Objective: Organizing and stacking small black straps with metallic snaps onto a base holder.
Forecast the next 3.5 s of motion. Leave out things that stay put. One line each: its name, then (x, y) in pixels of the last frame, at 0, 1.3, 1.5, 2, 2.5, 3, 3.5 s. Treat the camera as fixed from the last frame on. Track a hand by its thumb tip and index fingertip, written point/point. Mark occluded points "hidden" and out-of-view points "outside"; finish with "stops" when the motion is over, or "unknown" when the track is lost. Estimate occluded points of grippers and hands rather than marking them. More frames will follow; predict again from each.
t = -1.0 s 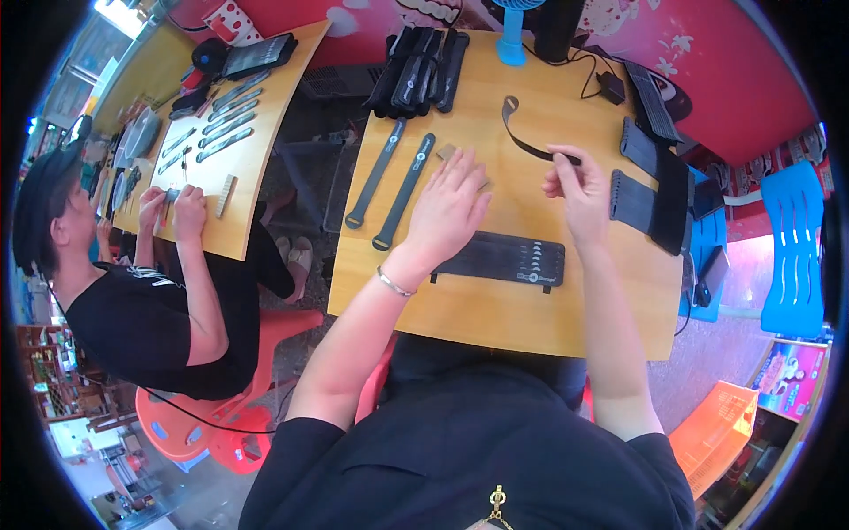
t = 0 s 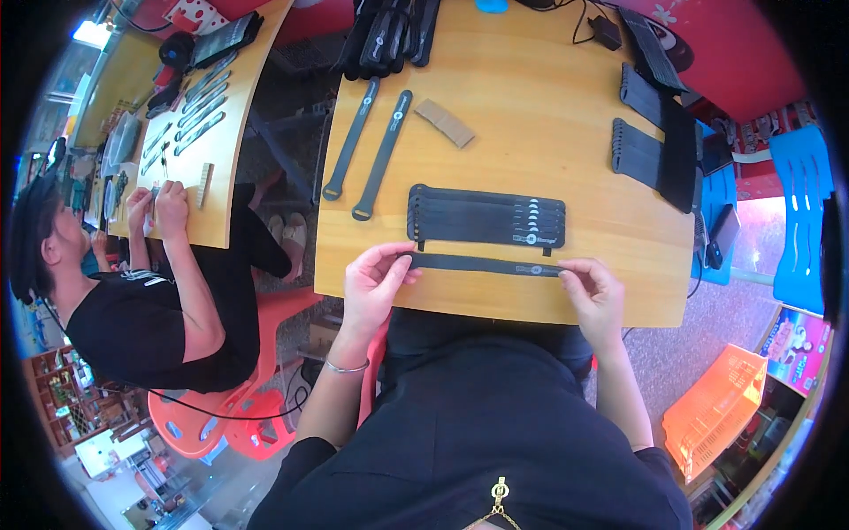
black strap with white logo: (483, 265) (484, 241) stops
left hand: (412, 259)/(418, 243) (416, 236)/(412, 228) (417, 237)/(412, 228) (416, 237)/(412, 228) (415, 236)/(411, 226) stops
right hand: (567, 273)/(568, 257) (568, 249)/(576, 244) stops

